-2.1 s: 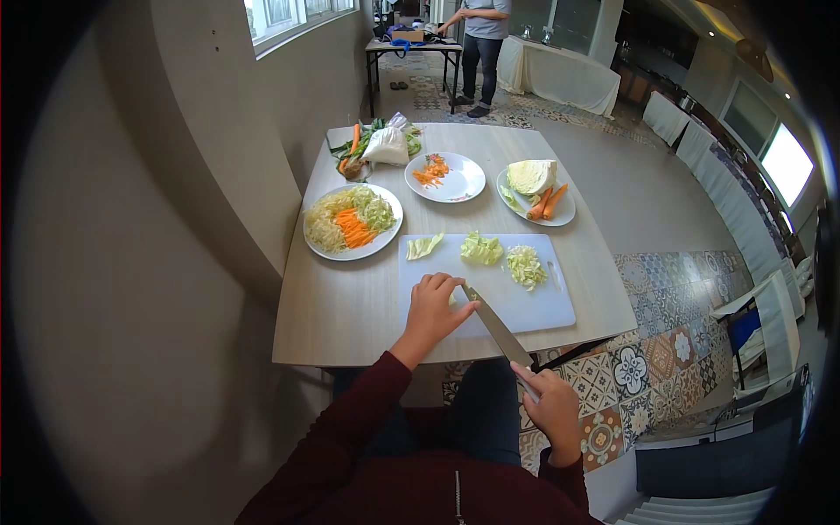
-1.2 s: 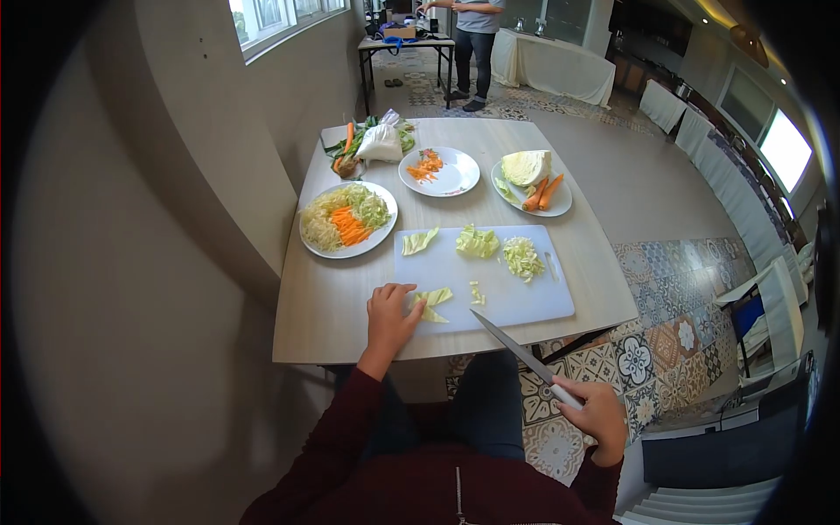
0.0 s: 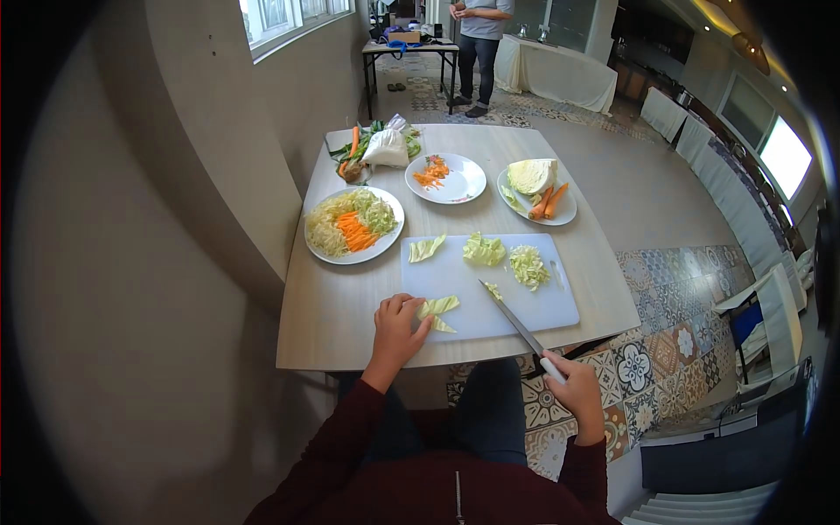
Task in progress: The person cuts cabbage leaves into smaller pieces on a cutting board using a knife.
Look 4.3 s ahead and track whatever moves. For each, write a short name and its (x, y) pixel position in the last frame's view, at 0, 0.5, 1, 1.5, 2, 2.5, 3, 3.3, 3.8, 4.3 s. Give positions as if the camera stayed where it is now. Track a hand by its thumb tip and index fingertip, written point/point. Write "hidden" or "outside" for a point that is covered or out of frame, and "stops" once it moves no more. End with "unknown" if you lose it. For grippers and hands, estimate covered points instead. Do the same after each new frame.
kitchen knife with white handle: (525, 333) (541, 320) (533, 326) (535, 338) (526, 345) (519, 352) (506, 353) (517, 344) (518, 349) (553, 343)
long cabbage leaf strip: (434, 306) (434, 306) (439, 308) (469, 298) (478, 305) (471, 301) (463, 302) (462, 301) (438, 301) (436, 302)
short cabbage leaf piece: (444, 325) (444, 325) (444, 324) (474, 304) (483, 311) (479, 301) (482, 300) (482, 300) (480, 302) (483, 260)
small bunch of chopped cabbage bits: (492, 289) (523, 268) hidden hidden hidden hidden hidden hidden hidden hidden
left hand: (429, 321)/(422, 304) (430, 320)/(422, 302) (435, 319)/(434, 304) (461, 289)/(460, 275) (466, 290)/(476, 284) (471, 297)/(465, 290) (440, 294)/(433, 281) (438, 293)/(429, 275) (476, 312)/(476, 299) (495, 289)/(501, 280)
right hand: (547, 379)/(546, 352) (555, 371)/(557, 348) (546, 379)/(550, 353) (544, 384)/(549, 359) (539, 391)/(543, 366) (536, 395)/(539, 367) (520, 400)/(522, 372) (530, 394)/(531, 361) (530, 397)/(532, 367) (558, 390)/(562, 362)

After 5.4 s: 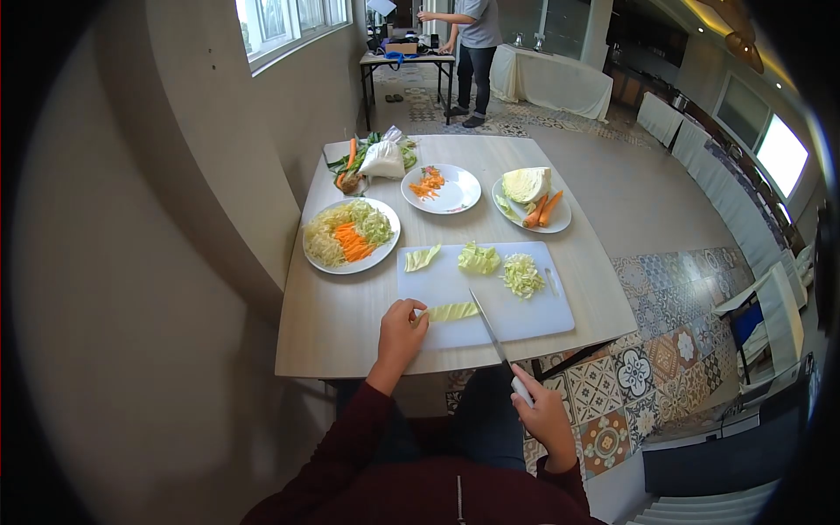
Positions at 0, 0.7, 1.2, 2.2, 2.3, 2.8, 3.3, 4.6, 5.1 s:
kitchen knife with white handle: (499, 349) (498, 344) (490, 352) (480, 338) (479, 338) (490, 354) (489, 344) (477, 338) (487, 353)
left hand: (426, 317)/(422, 310) (454, 317)/(456, 311) stops
right hand: (514, 398)/(514, 368) (510, 397)/(513, 365) (502, 397)/(505, 364) (494, 382)/(493, 352) (495, 386)/(494, 355) (505, 398)/(503, 367) (502, 391)/(502, 358) (493, 383)/(493, 353) (503, 398)/(501, 367)

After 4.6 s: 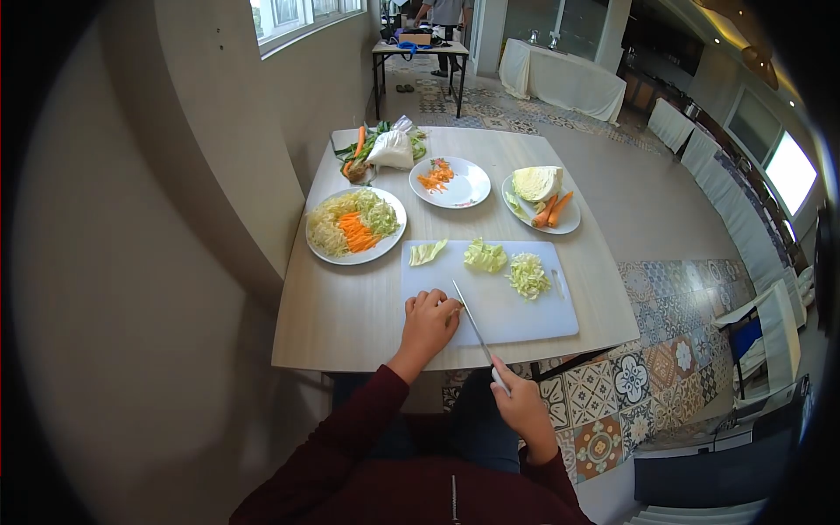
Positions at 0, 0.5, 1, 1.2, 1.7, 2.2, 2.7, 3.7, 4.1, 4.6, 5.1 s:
kitchen knife with white handle: (480, 339) (489, 354) (491, 356) (491, 356) (501, 350) (500, 357) (499, 354) (483, 341) (491, 353) (494, 350) (491, 345)
right hand: (494, 385)/(495, 354) (503, 401)/(503, 370) (507, 403)/(506, 371) (506, 404)/(506, 371) (514, 401)/(515, 368) (512, 406)/(514, 373) (512, 405)/(513, 372) (496, 389)/(496, 357) (507, 403)/(506, 373) stops

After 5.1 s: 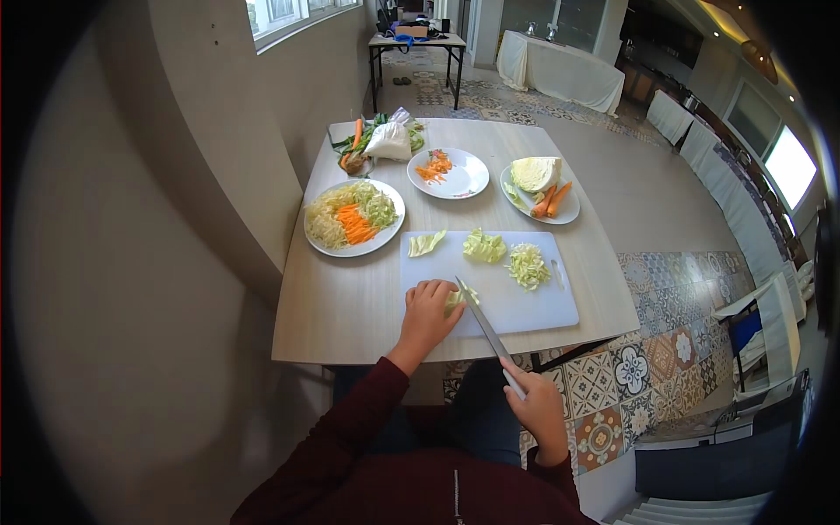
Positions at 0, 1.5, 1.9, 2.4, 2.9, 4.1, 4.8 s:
kitchen knife with white handle: (491, 336) (542, 322) (535, 336) (540, 334) (498, 338) (521, 349) (499, 350)
few thin cabbage shreds: (474, 295) (529, 272) hidden hidden hidden hidden hidden
left hand: (463, 305)/(456, 294) (451, 314)/(448, 300) (447, 313)/(448, 301) (450, 314)/(450, 301) (457, 309)/(460, 294) stops
right hand: (508, 391)/(504, 359) (547, 370)/(551, 343) (548, 386)/(549, 356) (548, 381)/(550, 353) (511, 388)/(513, 357) (531, 396)/(532, 366) (511, 395)/(511, 364)

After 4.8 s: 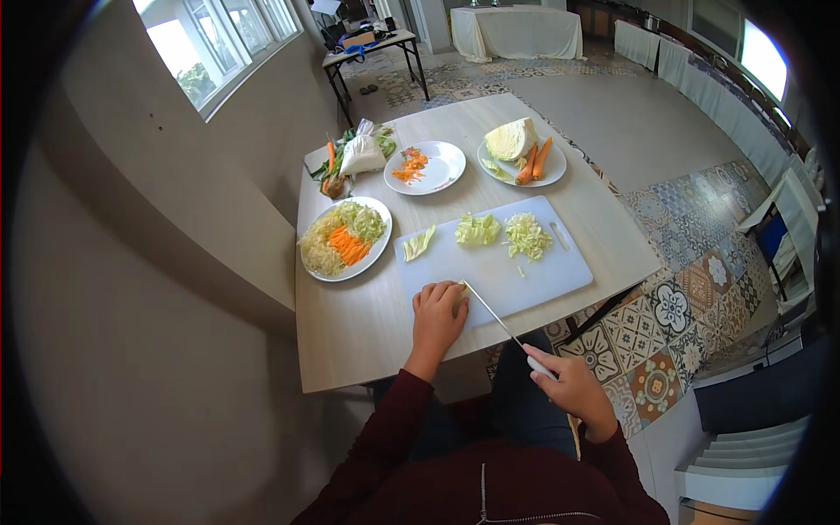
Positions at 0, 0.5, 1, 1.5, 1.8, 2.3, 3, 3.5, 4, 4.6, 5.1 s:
kitchen knife with white handle: (509, 332) (501, 324) (503, 331) (502, 325) (501, 323) (499, 327) (505, 332) (489, 318) (505, 338) (507, 332) (494, 316)
right hand: (533, 375)/(526, 343) (522, 361)/(515, 331) (528, 375)/(519, 345) (528, 371)/(520, 342) (524, 367)/(517, 336) (523, 370)/(515, 338) (531, 376)/(523, 344) (512, 361)/(506, 332) (532, 384)/(522, 352) (532, 377)/(524, 346) (517, 358)/(510, 329)

